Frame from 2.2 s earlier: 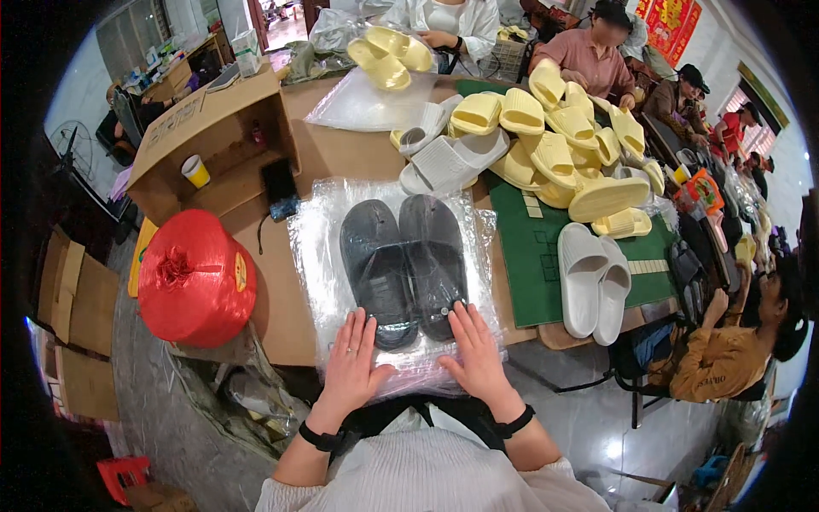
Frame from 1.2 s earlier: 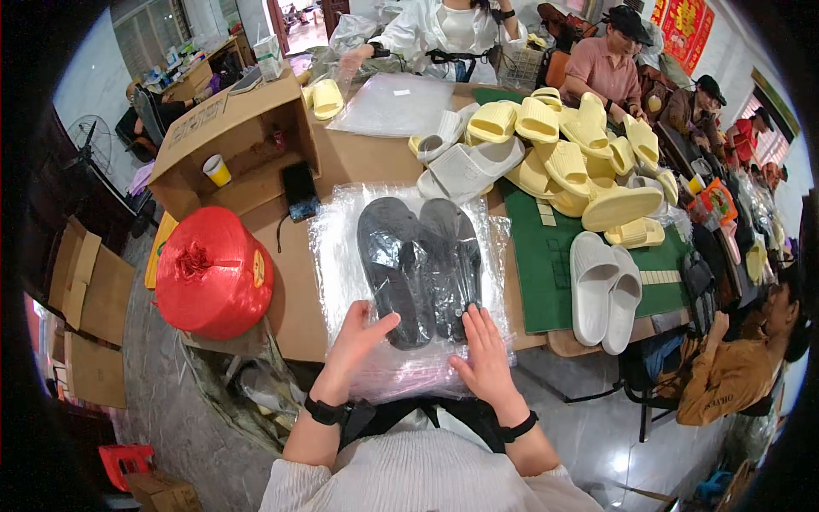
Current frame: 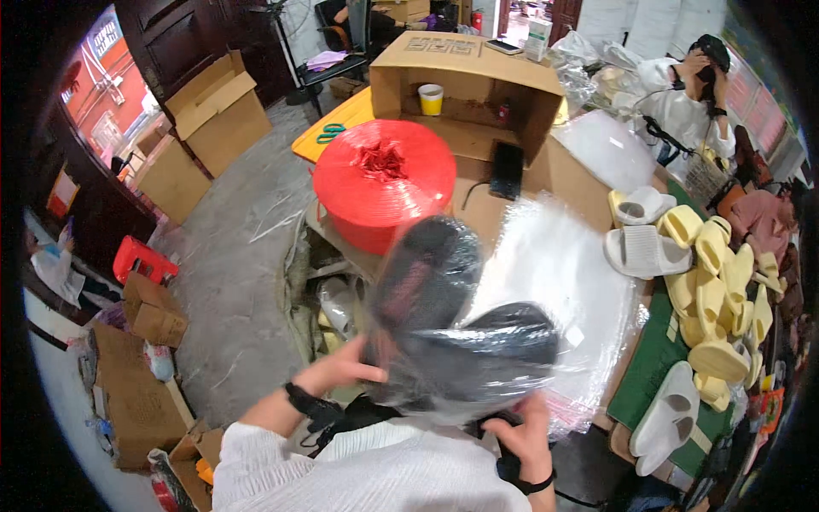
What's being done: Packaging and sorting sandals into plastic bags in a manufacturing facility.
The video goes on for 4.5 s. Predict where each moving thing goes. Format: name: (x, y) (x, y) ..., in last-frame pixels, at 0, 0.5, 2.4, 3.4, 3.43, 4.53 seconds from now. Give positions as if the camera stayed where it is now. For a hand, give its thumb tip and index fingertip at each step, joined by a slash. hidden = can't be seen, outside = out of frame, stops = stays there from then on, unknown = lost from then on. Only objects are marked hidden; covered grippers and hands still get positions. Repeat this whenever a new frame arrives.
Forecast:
black sandals in clear bag: (454, 326) (325, 334) hidden hidden hidden hidden
pair of light gray sandals: (665, 420) (665, 420) (665, 420) (614, 432) (616, 434) (570, 443)
clear plastic bag: (553, 288) (553, 288) (553, 288) (553, 288) (553, 288) (581, 321)
left hand: (385, 376)/(392, 339) (306, 330)/(310, 330) (527, 367)/(544, 336) (526, 398)/(547, 350) (524, 402)/(546, 354) (538, 406)/(565, 391)
right hand: (500, 414)/(514, 398) (552, 377)/(551, 376) (670, 418)/(684, 421) (608, 447)/(615, 439) (609, 448)/(617, 440) (535, 468)/(551, 455)

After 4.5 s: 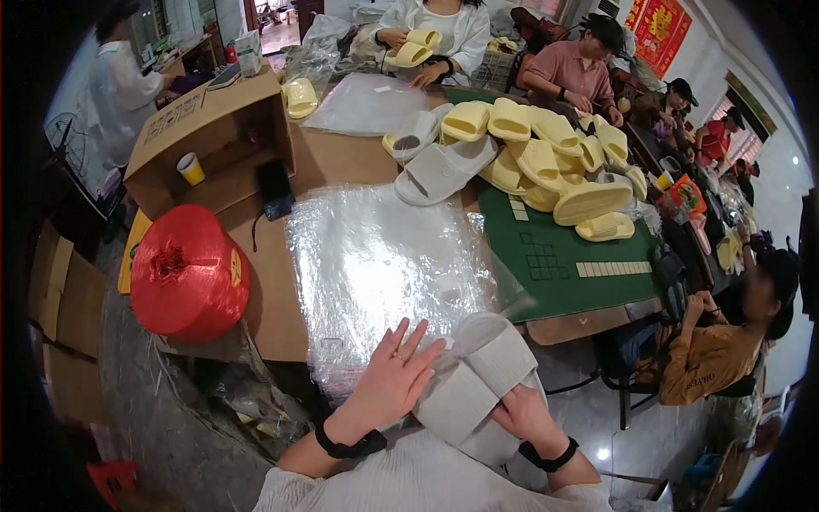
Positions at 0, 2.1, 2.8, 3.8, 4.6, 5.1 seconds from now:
pair of light gray sandals: (477, 384) (397, 264) stops
clear plastic bag: (390, 282) (377, 303) (390, 279) stops
left hand: (427, 371)/(440, 342) (282, 355)/(298, 357) (312, 356)/(319, 347) (289, 259)/(283, 253) (213, 155)/(208, 150) (224, 135)/(220, 131)
right hand: (487, 411)/(491, 391) (457, 352)/(450, 358) (499, 313)/(495, 311) (459, 327)/(461, 319) (453, 333)/(452, 325) (460, 345)/(462, 333)

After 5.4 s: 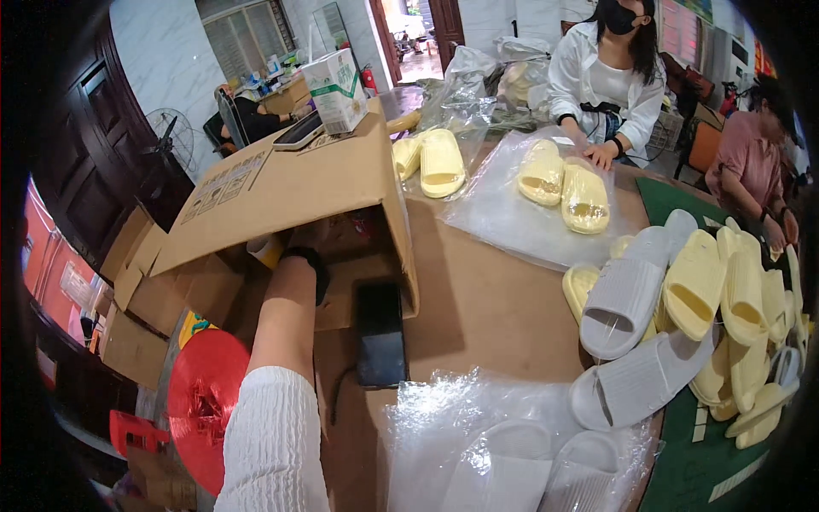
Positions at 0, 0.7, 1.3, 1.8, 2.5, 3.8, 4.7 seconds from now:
pair of light gray sandals: (535, 471) (535, 471) (535, 471) (535, 471) (535, 471) (519, 497) outside
clear plastic bag: (521, 448) (521, 448) (521, 448) (521, 448) (516, 447) (506, 452) outside

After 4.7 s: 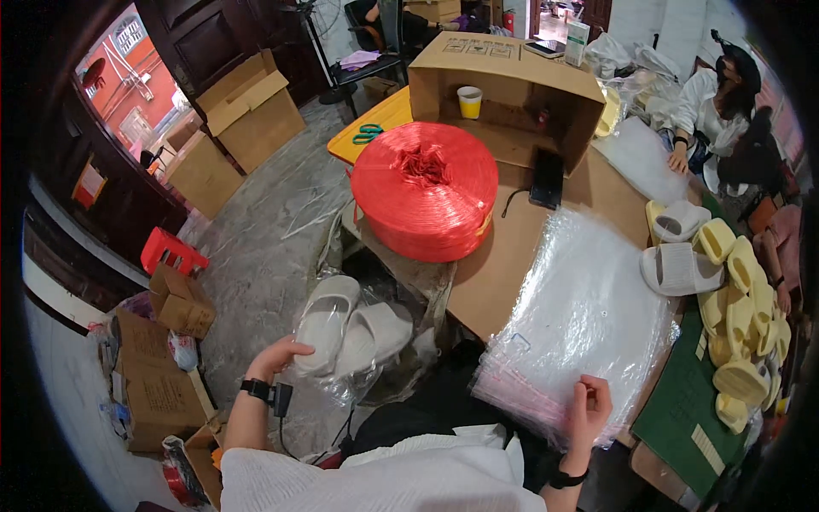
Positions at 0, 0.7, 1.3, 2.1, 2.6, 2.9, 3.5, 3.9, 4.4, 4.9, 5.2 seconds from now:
pair of light gray sandals: (681, 251) (681, 251) (681, 251) (684, 256) (688, 283) (731, 349) (648, 361) (640, 363) stops
left hand: (314, 350)/(325, 338) (384, 290)/(379, 289) (391, 278)/(379, 265) (538, 384)/(561, 353) (538, 385)/(558, 353) (531, 383)/(551, 351) (527, 374)/(551, 346) stops
right hand: (579, 388)/(582, 382) (573, 384)/(575, 382) (560, 392)/(569, 381) (666, 281)/(688, 270) (716, 301)/(709, 295) (757, 376)/(757, 357) (646, 322)/(643, 317) (640, 361)/(654, 364) (629, 365)/(646, 370) (630, 364)/(646, 371) (637, 364)/(652, 367)

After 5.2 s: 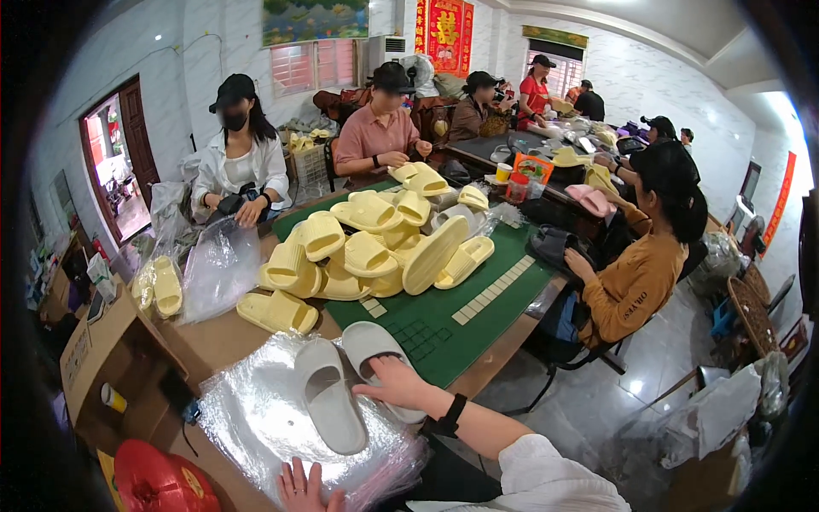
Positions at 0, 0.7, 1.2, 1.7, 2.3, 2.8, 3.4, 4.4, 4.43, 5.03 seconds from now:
pair of light gray sandals: (356, 385) (356, 385) (357, 383) (353, 373) (427, 368) (423, 368) (424, 369) (423, 370) (424, 368) (429, 365)
right hand: (357, 391)/(372, 368) (364, 397)/(372, 374) (353, 388)/(368, 372) (339, 373)/(362, 369) (428, 371)/(442, 359) (424, 372)/(437, 365) (427, 374)/(438, 363) (424, 372)/(436, 362) (424, 372)/(436, 362) (429, 358)/(441, 358)

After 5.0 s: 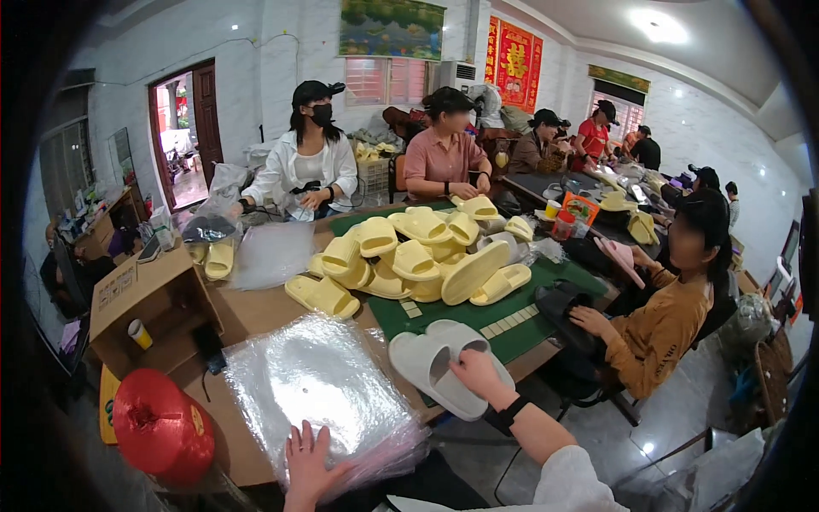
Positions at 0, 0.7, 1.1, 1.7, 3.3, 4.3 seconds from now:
pair of light gray sandals: (449, 369) (448, 419) (408, 469) (334, 401) (325, 403) (325, 403)
clear plastic bag: (320, 397) (323, 401) (315, 402) (324, 409) (326, 405) (322, 418)
left hand: (355, 467)/(323, 432) (338, 440)/(335, 424) (333, 445)/(336, 425) (365, 467)/(378, 446) (283, 490)/(276, 474) (273, 480)/(277, 478)
right hand: (450, 362)/(462, 366) (469, 416)/(466, 415) (425, 472)/(435, 465) (345, 419)/(341, 414) (409, 462)/(392, 456) (403, 432)/(398, 431)

